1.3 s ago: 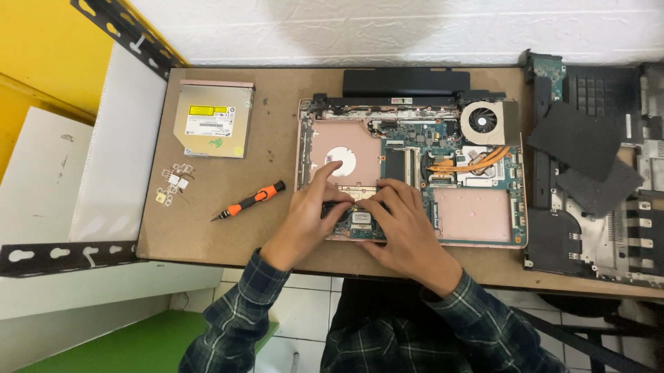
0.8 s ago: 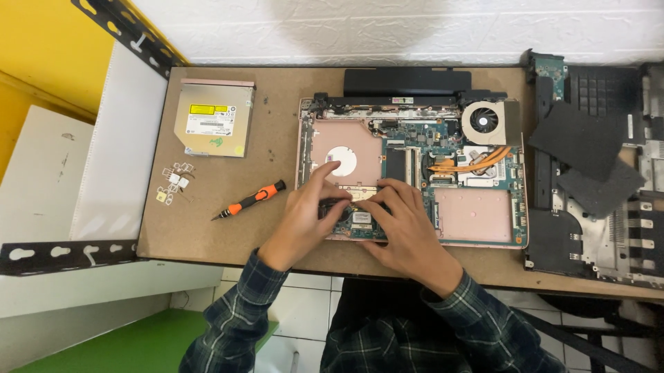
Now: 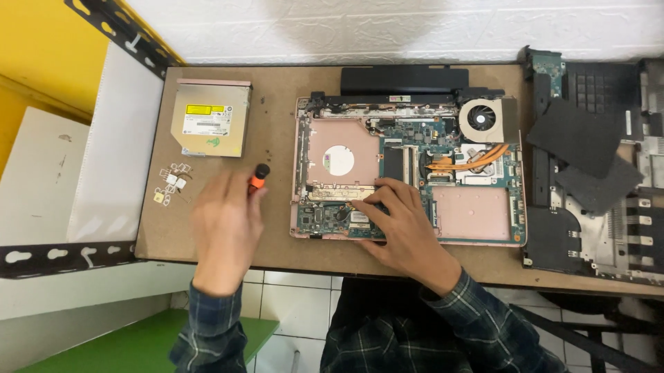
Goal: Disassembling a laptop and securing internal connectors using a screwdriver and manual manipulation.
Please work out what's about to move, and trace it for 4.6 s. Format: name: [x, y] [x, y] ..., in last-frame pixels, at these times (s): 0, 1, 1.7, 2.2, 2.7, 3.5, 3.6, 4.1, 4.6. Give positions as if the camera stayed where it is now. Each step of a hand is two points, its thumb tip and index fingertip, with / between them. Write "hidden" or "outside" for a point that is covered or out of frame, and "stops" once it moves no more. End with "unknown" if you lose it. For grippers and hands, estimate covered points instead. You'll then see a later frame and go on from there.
orange and black screwdriver: [255, 183] [315, 195] [325, 200] [331, 202] [321, 198] [327, 196] [325, 194] [339, 182] [341, 182]
left hand: [263, 190]/[255, 177] [311, 199]/[294, 182] [328, 209]/[314, 186] [340, 204]/[328, 184] [330, 201]/[326, 187] [342, 197]/[334, 177] [333, 199]/[329, 174] [359, 194]/[336, 163] [352, 188]/[347, 177]
right hand: [358, 242]/[354, 207] [359, 240]/[354, 207] [358, 240]/[355, 207] [359, 242]/[355, 209] [359, 241]/[355, 207] [360, 242]/[357, 204] [359, 249]/[355, 202] [353, 197]/[345, 153] [341, 210]/[343, 151]

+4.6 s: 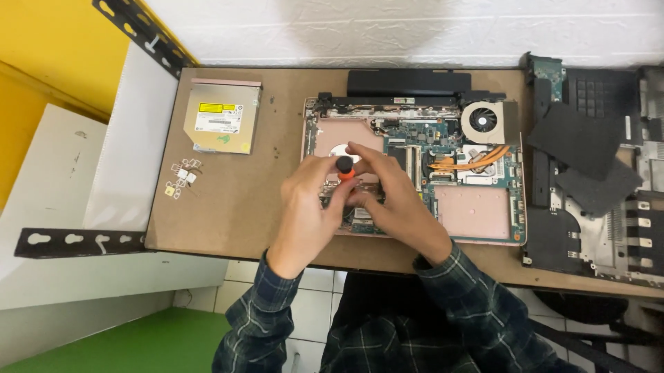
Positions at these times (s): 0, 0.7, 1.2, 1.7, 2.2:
orange and black screwdriver: [347, 174] [353, 183] stops
left hand: [356, 180]/[352, 168] [371, 188]/[356, 172] [376, 187]/[358, 160] [372, 189]/[355, 160] [364, 188]/[370, 172]
right hand: [346, 203]/[348, 145] [345, 194]/[351, 140] [345, 197]/[353, 141] [356, 193]/[352, 140] [345, 202]/[343, 140]

